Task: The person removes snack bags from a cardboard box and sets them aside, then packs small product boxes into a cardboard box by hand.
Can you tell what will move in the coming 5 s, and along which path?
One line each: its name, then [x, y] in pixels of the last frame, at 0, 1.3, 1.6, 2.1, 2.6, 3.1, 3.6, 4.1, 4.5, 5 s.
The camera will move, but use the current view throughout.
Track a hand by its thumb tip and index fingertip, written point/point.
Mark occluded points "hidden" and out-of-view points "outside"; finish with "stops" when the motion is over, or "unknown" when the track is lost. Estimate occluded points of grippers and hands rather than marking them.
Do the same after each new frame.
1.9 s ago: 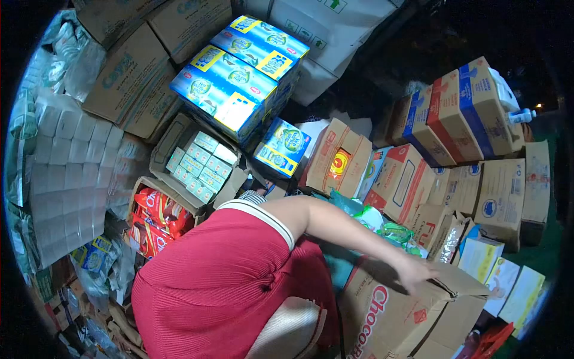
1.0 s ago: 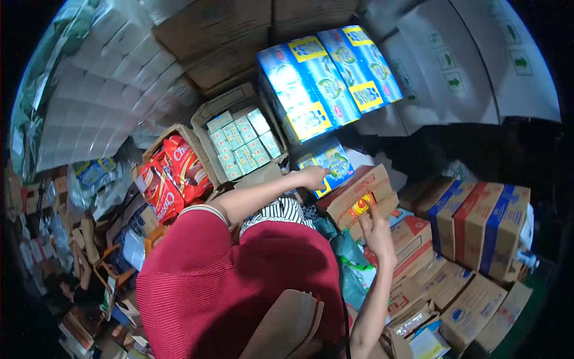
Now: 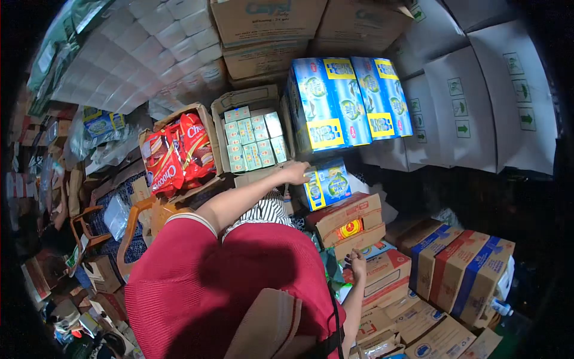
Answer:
pale green multipack of small boxes: [236, 158] [236, 158] [236, 158] [236, 158] [236, 158] [236, 156] [260, 143] [331, 101] [354, 94] [349, 91]
left hand: [308, 180]/[307, 168] [207, 184]/[207, 172] [225, 187]/[222, 175] [248, 186]/[242, 175] [236, 162]/[229, 151] [242, 153]/[232, 140] [258, 143]/[246, 135] [320, 108]/[307, 92] [264, 148]/[259, 143] [235, 130]/[230, 127]
right hand: [353, 251]/[352, 249] [291, 198]/[293, 193] [292, 191]/[292, 187] [286, 173]/[288, 175] [273, 174]/[274, 172] [274, 181]/[275, 176] [266, 164]/[272, 141] [324, 116]/[345, 103] [341, 104]/[361, 99] [337, 106]/[349, 92]

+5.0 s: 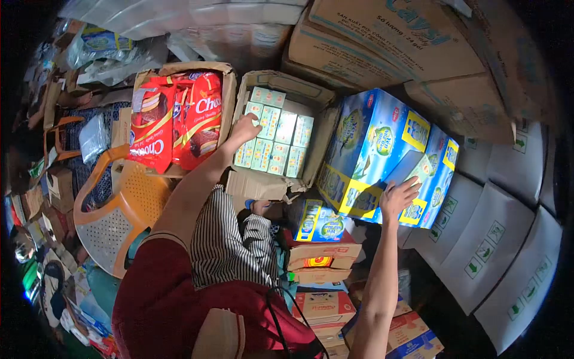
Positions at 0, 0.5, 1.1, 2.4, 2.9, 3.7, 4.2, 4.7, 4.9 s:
left hand: [260, 128]/[255, 119] [245, 125]/[242, 114] [198, 140]/[199, 130] unknown
right hand: [394, 183]/[417, 178] [375, 176]/[401, 169] [263, 180]/[275, 165] unknown

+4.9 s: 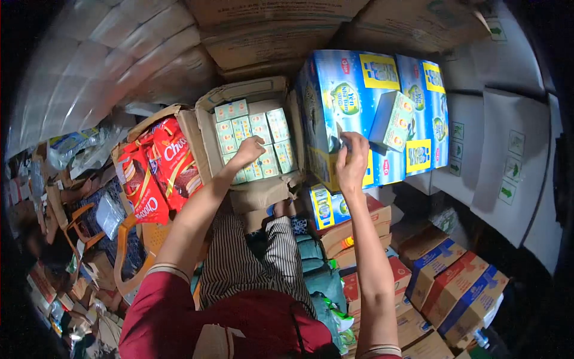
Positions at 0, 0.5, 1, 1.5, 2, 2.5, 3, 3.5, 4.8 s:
pale green multipack of small boxes: [393, 121] [393, 121] [393, 121] [393, 121] [395, 120] [269, 157] [245, 160] [241, 168] [241, 168]
red Choco-BHI snack bag: [176, 162] [176, 162] [176, 162] [176, 162] [176, 162] [176, 162] [176, 162] [176, 162] [220, 168]
left hand: [262, 149]/[262, 143] [192, 157]/[175, 148] [172, 172]/[162, 164] [173, 179]/[152, 163] [262, 199]/[259, 182] [274, 173]/[243, 150] [244, 163]/[231, 155] [214, 161]/[200, 147] [158, 243]/[152, 202]
right hand: [348, 148]/[347, 136] [292, 178]/[287, 170] [218, 215]/[217, 207] [333, 151]/[373, 143] [384, 139]/[401, 140] [274, 194]/[296, 170] [288, 210]/[290, 197] [264, 203]/[263, 191] [239, 227]/[240, 219]

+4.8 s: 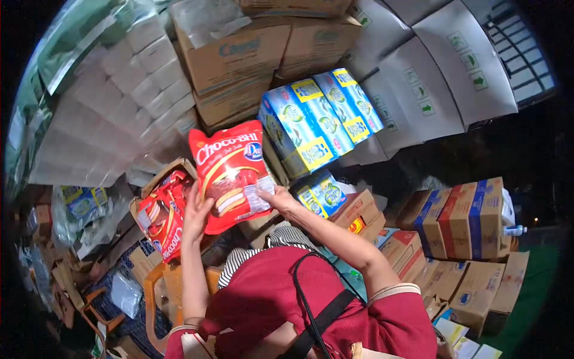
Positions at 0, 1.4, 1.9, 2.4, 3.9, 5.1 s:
red Choco-BHI snack bag: [231, 176] [331, 113] stops
red Choco-BHI snack bag: [161, 220] [163, 232] [169, 225] [175, 221] [304, 140] [322, 81]
red Choco-BHI snack bag: hidden hidden hidden hidden [206, 205] [160, 229]
left hand: [210, 199]/[199, 183] [179, 208]/[155, 215] [168, 240]/[159, 253] [171, 242]/[169, 253] [300, 162]/[288, 145] [182, 217]/[174, 221]
right hand: [258, 191]/[256, 192] [311, 139]/[308, 143] [227, 177]/[224, 175] [220, 199]/[217, 197] [335, 151]/[331, 148] [250, 169]/[247, 166]

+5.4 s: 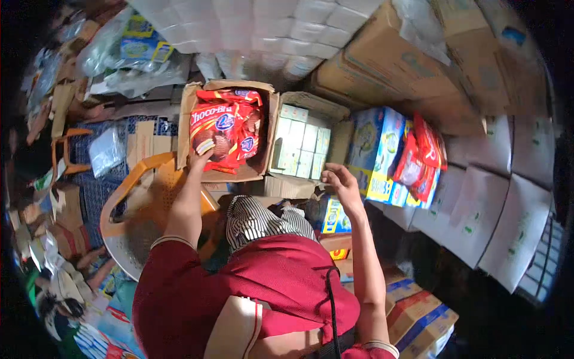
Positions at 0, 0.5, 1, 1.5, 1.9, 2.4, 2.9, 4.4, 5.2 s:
red Choco-BHI snack bag: [215, 133] [220, 130] [226, 128] [272, 141] [357, 191] [448, 183] [442, 175] stops
red Choco-BHI snack bag: hidden hidden hidden hidden [223, 137] [223, 137] [223, 137] [220, 136] [278, 143]
left hand: [214, 149]/[202, 145] [218, 150]/[214, 152] [227, 145]/[228, 144] [245, 156]/[248, 142] [334, 198]/[338, 173] [386, 210]/[385, 202] [373, 198]/[370, 189] [211, 151]/[211, 154] [245, 165]/[251, 161]
right hand: [330, 173]/[327, 167] [317, 183]/[315, 176] [311, 188]/[310, 181] [344, 182]/[327, 178] [366, 202]/[364, 191] [456, 206]/[452, 200] [440, 181]/[439, 179] [281, 156]/[279, 151] [280, 165]/[273, 165]

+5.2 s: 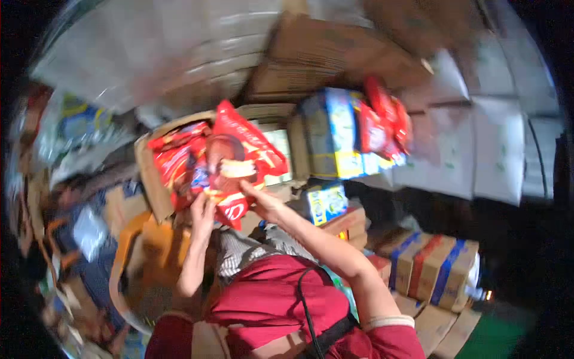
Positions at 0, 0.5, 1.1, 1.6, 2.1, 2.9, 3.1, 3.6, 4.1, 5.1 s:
red Choco-BHI snack bag: [235, 165] [315, 153] [392, 113] [377, 101] stops
red Choco-BHI snack bag: hidden hidden hidden [214, 166] [214, 166] [205, 156] [200, 156] [263, 174] [336, 147] [355, 119]
left hand: [213, 198]/[218, 192] [285, 179]/[274, 159] [393, 120]/[367, 97] [352, 159]/[344, 150] [276, 162]/[271, 155] [220, 183]/[212, 179] [215, 179]/[207, 173] [252, 212]/[258, 194] [331, 164]/[321, 150] [354, 122]/[349, 117]
right hand: [245, 185]/[239, 187] [341, 178]/[330, 170] [412, 131]/[407, 127] [388, 112]/[399, 108] [379, 122]/[389, 112] [289, 174]/[287, 164] [279, 177]/[277, 168] [287, 169]/[272, 170] [359, 148]/[362, 132] [384, 154]/[389, 140]

